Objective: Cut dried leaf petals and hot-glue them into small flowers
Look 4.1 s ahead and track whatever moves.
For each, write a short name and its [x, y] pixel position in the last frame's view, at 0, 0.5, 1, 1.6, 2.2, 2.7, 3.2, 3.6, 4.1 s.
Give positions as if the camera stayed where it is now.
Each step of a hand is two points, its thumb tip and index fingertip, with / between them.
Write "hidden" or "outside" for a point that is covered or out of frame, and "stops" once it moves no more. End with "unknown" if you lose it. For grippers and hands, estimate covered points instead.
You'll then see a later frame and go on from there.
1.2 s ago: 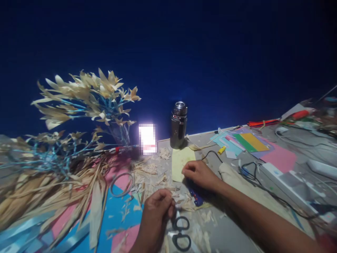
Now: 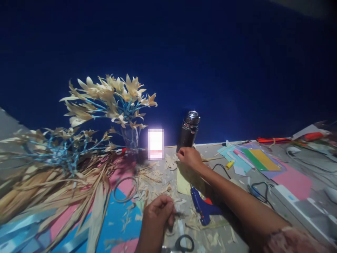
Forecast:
small dried leaf flower: [175, 207] [165, 197] [171, 205] [172, 205] [175, 208] [177, 207] [176, 212] stops
dried leaf petal: [177, 155] [180, 191] [178, 208] [179, 199] [177, 207] [179, 210] [178, 215] stops
left hand: [173, 201]/[171, 207] [169, 196]/[165, 203] [172, 200]/[167, 203] [176, 204]/[168, 205] [176, 205]/[170, 208] [178, 205]/[171, 206] [180, 206]/[172, 208] [176, 203]/[168, 205] [176, 204]/[168, 206]
right hand: [178, 154]/[179, 156] [180, 190]/[184, 197] [181, 204]/[180, 208] [182, 199]/[179, 202] [178, 206]/[178, 206] [180, 217]/[181, 217] [180, 220]/[179, 221] [180, 217]/[177, 217] [181, 219]/[180, 219]

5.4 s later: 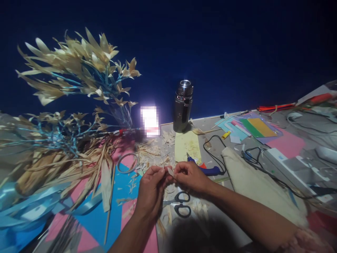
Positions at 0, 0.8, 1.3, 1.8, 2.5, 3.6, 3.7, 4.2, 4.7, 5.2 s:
small dried leaf flower: [168, 171] [168, 175] [168, 176] [171, 178] [169, 174] [169, 173] [169, 172] [171, 173] stops
left hand: [168, 169]/[162, 172] [169, 170]/[163, 173] [168, 169]/[163, 172] [168, 173]/[166, 175] [169, 170]/[164, 173] [169, 170]/[163, 174] [169, 171]/[164, 174] [170, 171]/[166, 175] [173, 172]/[170, 174] [173, 172]/[170, 173]
right hand: [174, 179]/[175, 178] [177, 180]/[173, 178] [172, 183]/[173, 182] [177, 182]/[175, 183] [171, 178]/[174, 180] [167, 173]/[172, 175] [167, 174]/[172, 175] [172, 174]/[172, 169] [174, 170]/[174, 172] [175, 168]/[176, 171]

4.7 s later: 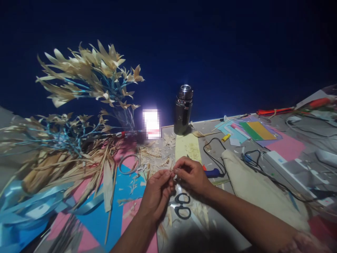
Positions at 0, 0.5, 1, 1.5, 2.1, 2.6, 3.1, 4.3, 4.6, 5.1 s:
blue hot glue gun: [208, 172] [208, 172] [208, 172] [208, 172] [198, 171] [198, 165] [200, 157] [206, 156] [206, 157] [201, 171]
small dried leaf flower: [173, 173] [173, 172] [174, 172] [170, 171] [168, 168] [166, 164] [167, 165] [187, 175] [177, 168] [172, 166]
left hand: [173, 173]/[171, 175] [174, 172]/[171, 174] [171, 172]/[169, 174] [170, 171]/[167, 174] [170, 170]/[165, 172] [170, 164]/[164, 166] [169, 165]/[164, 167] [187, 176]/[185, 178] [178, 169]/[174, 171] [172, 167]/[168, 169]
right hand: [174, 171]/[175, 172] [176, 169]/[177, 171] [177, 168]/[176, 172] [174, 176]/[171, 175] [204, 181]/[202, 170] [205, 174]/[202, 171] [205, 169]/[199, 163] [192, 174]/[193, 171] [195, 169]/[197, 174] [195, 187]/[200, 184]

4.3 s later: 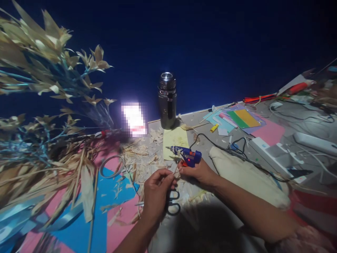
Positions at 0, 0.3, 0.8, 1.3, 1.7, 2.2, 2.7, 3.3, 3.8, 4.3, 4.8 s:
blue hot glue gun: [187, 155] [188, 157] [186, 172] stops
small dried leaf flower: [174, 172] [163, 167] [157, 166] [158, 166] stops
left hand: [174, 174]/[172, 175] [163, 168]/[160, 171] [156, 166]/[153, 169] [156, 167]/[153, 169] stops
right hand: [178, 171]/[180, 168] [181, 166]/[184, 170] [180, 186]/[188, 181] [179, 187]/[190, 182] [178, 191]/[191, 182] [179, 192]/[191, 184] [178, 191]/[191, 183] [178, 191]/[191, 182] [178, 191]/[191, 183] [178, 188]/[192, 182] [178, 184]/[191, 179]

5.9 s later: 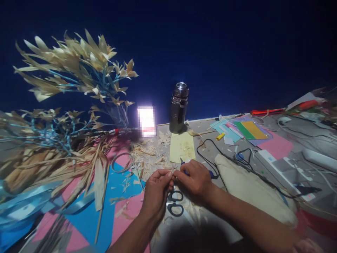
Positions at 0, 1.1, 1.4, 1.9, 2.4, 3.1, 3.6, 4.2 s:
left hand: [174, 173]/[170, 175] [175, 173]/[171, 177] [175, 173]/[172, 176] [178, 176]/[177, 177] [180, 177]/[178, 178] [177, 174]/[177, 182] [175, 174]/[175, 179] [168, 176]/[168, 177]
right hand: [177, 174]/[177, 176] [180, 168]/[181, 169] [182, 171]/[181, 172] [178, 170]/[178, 169] [182, 168]/[182, 170] [179, 172]/[179, 174] [182, 169]/[181, 169] [182, 174]/[178, 180]

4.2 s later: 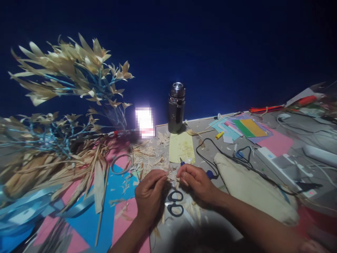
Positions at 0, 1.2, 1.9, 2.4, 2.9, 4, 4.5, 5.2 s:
small dried leaf flower: [169, 176] [176, 179] [176, 180] [175, 179] [178, 180] [176, 184] [173, 182] [173, 180]
left hand: [166, 176]/[166, 177] [174, 180]/[175, 180] [174, 179]/[172, 179] [174, 178]/[172, 180] [175, 180]/[174, 183] [178, 184]/[174, 185] [175, 180]/[172, 182] [174, 178]/[173, 183]
right hand: [180, 174]/[177, 180] [177, 180]/[177, 183] [178, 178]/[178, 183] [178, 180]/[179, 182] [178, 181]/[178, 184] [179, 183]/[179, 186] [180, 180]/[178, 182] [179, 180]/[180, 183]

